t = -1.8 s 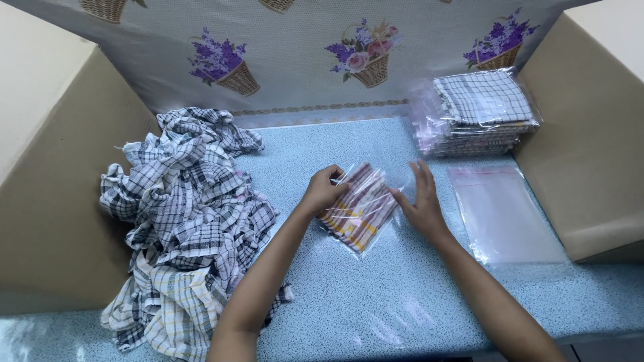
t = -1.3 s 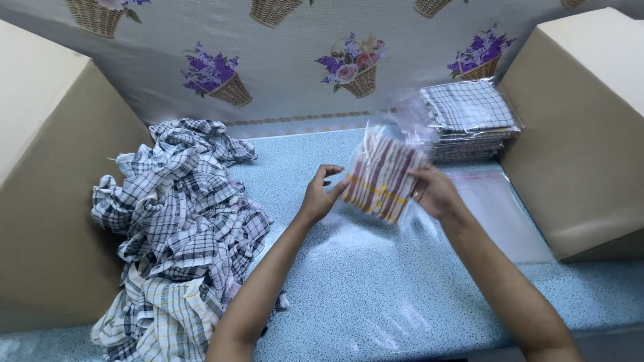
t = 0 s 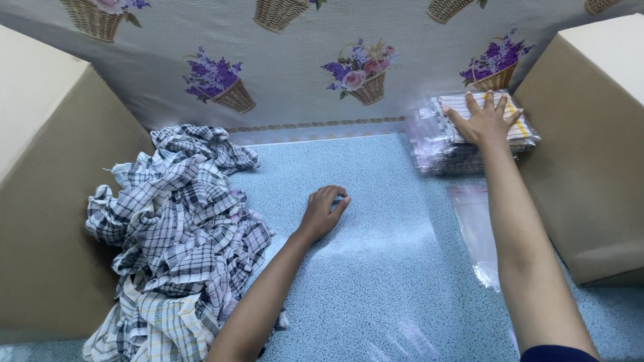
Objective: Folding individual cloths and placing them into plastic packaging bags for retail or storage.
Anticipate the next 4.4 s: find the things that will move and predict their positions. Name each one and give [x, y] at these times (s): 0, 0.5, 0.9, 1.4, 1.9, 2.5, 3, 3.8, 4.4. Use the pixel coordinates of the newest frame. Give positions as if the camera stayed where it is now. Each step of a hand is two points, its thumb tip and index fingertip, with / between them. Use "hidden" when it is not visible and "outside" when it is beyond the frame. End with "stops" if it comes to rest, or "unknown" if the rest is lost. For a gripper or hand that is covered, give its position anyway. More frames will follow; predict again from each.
black and white plaid cloth: [217, 148] [217, 148] [217, 148] [217, 148] [286, 191] [289, 193] [292, 202] [333, 215] [331, 210]
left hand: [348, 197]/[347, 198] [349, 197]/[347, 197] [352, 202]/[349, 198] [289, 182]/[276, 170] [356, 203]/[365, 193] [333, 185]/[333, 181] [348, 201]/[349, 196] [344, 201]/[344, 198] [311, 179]/[312, 167]
right hand: [445, 105]/[467, 96] [445, 111]/[466, 104] [478, 101]/[496, 83] [354, 205]/[364, 189] [375, 190]/[371, 178] [354, 195]/[359, 197] [360, 199]/[357, 197] [389, 186]/[384, 186] [373, 178]/[373, 170]

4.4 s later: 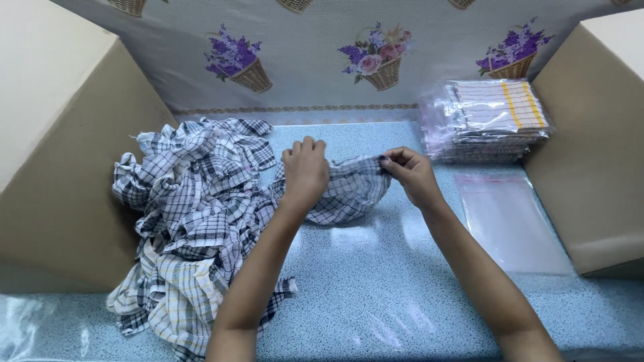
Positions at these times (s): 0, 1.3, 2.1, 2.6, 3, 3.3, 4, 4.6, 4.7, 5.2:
black and white plaid cloth: [340, 191] [343, 196] [357, 187] [359, 185] [364, 182] [361, 183] [364, 207] [365, 206] [364, 207] [360, 200]
left hand: [322, 162]/[323, 150] [360, 162]/[362, 160] [275, 125]/[275, 124] [273, 132]/[276, 129] [273, 134]/[273, 131] [277, 129]/[278, 132] [364, 163]/[377, 156] [360, 171]/[359, 169] [361, 173]/[363, 170] [340, 177]/[343, 172]
right hand: [382, 163]/[382, 155] [372, 175]/[369, 172] [434, 160]/[431, 151] [453, 143]/[449, 142] [465, 139]/[461, 133] [454, 140]/[449, 133] [382, 165]/[375, 153] [388, 172]/[386, 161] [389, 173]/[389, 163] [427, 146]/[430, 141]

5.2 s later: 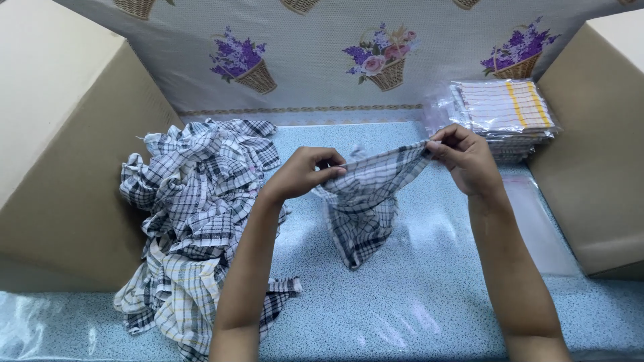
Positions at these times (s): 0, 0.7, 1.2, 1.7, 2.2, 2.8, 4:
black and white plaid cloth: [364, 198] [400, 182] [398, 187] [392, 184] [387, 185] [384, 186] [373, 99]
left hand: [345, 175]/[347, 170] [308, 143]/[306, 132] [314, 144]/[315, 138] [307, 139]/[308, 124] [298, 132]/[300, 124] [298, 134]/[299, 128] [274, 91]/[276, 93]
right hand: [431, 144]/[434, 139] [487, 119]/[496, 116] [482, 120]/[492, 118] [484, 123]/[486, 113] [479, 133]/[482, 121] [481, 134]/[482, 125] [472, 92]/[471, 89]

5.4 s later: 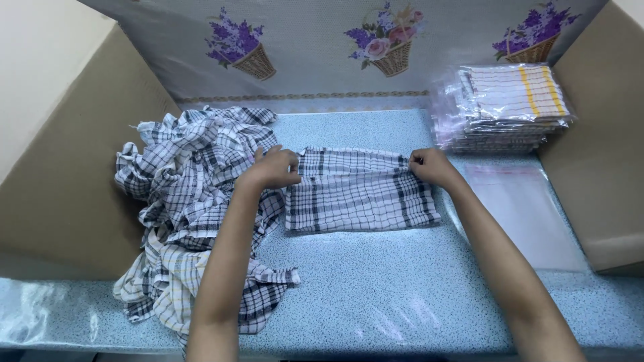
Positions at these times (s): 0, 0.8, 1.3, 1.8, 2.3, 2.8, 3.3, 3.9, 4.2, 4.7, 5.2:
black and white plaid cloth: [360, 191] [360, 178] [360, 183] [360, 187] [363, 187] [371, 180] [370, 181] [365, 181] [369, 165] [385, 163] [390, 165]
left hand: [302, 178]/[294, 179] [308, 144]/[305, 146] [293, 152]/[299, 155] [297, 159]/[307, 159] [306, 158]/[307, 158] [309, 157]/[310, 155] [301, 159]/[302, 158] [301, 155]/[302, 152] [296, 138]/[294, 136] [307, 155]/[313, 155] [358, 169]/[345, 165]
right hand: [411, 166]/[410, 169] [415, 146]/[415, 146] [406, 164]/[408, 161] [413, 164]/[407, 156] [420, 151]/[420, 151] [425, 137]/[433, 141] [424, 151]/[421, 145] [417, 147]/[421, 147] [434, 130]/[437, 129] [441, 123]/[446, 119] [427, 130]/[431, 126]

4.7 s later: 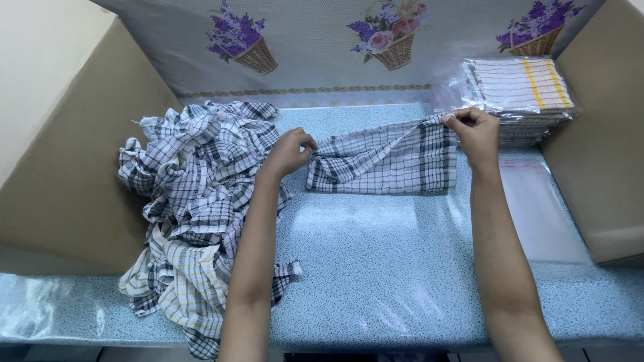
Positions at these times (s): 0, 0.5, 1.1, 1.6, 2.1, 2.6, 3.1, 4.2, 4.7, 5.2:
black and white plaid cloth: [387, 159] [392, 161] [405, 157] [385, 174] [385, 174] [385, 167] [381, 157] [372, 179] [367, 181] [362, 176]
left hand: [309, 151]/[315, 151] [360, 164]/[347, 161] [332, 144]/[332, 150] [314, 159]/[314, 160] [317, 163]/[317, 153] [312, 151]/[312, 144] [307, 126]/[310, 128] [289, 143]/[289, 143] [300, 148]/[303, 144] [333, 153]/[309, 149]
right hand: [444, 117]/[449, 114] [429, 125]/[433, 121] [481, 110]/[484, 111] [449, 138]/[451, 138] [442, 144]/[447, 142] [453, 137]/[454, 133] [457, 122]/[463, 116] [448, 145]/[444, 135] [428, 155]/[422, 153] [392, 150]/[414, 152]

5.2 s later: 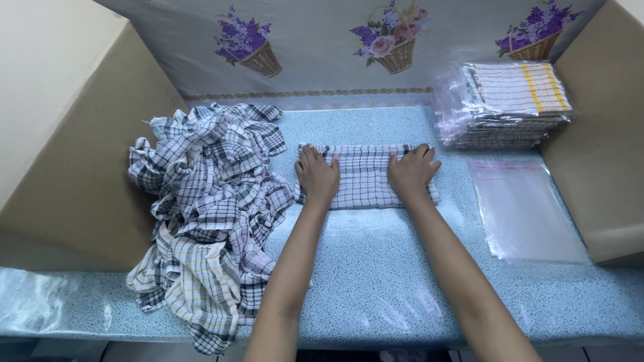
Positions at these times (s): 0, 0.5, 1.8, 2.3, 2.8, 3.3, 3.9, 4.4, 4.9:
black and white plaid cloth: [365, 177] [365, 177] [371, 175] [368, 174] [377, 173] [380, 176] [383, 174] stops
left hand: [336, 154]/[313, 150] [328, 161]/[308, 149] [305, 181]/[293, 184] [314, 180]/[318, 169] [361, 197]/[373, 182] [361, 158]/[355, 140] [363, 167]/[358, 149] [365, 167]/[364, 150] [389, 177]/[382, 148]
right hand: [394, 152]/[416, 154] [399, 159]/[419, 148] [315, 138]/[304, 131] [328, 128]/[321, 125] [363, 139]/[361, 126] [362, 142]/[359, 129] [371, 173]/[364, 173] [383, 207]/[372, 207] [419, 167]/[433, 166]

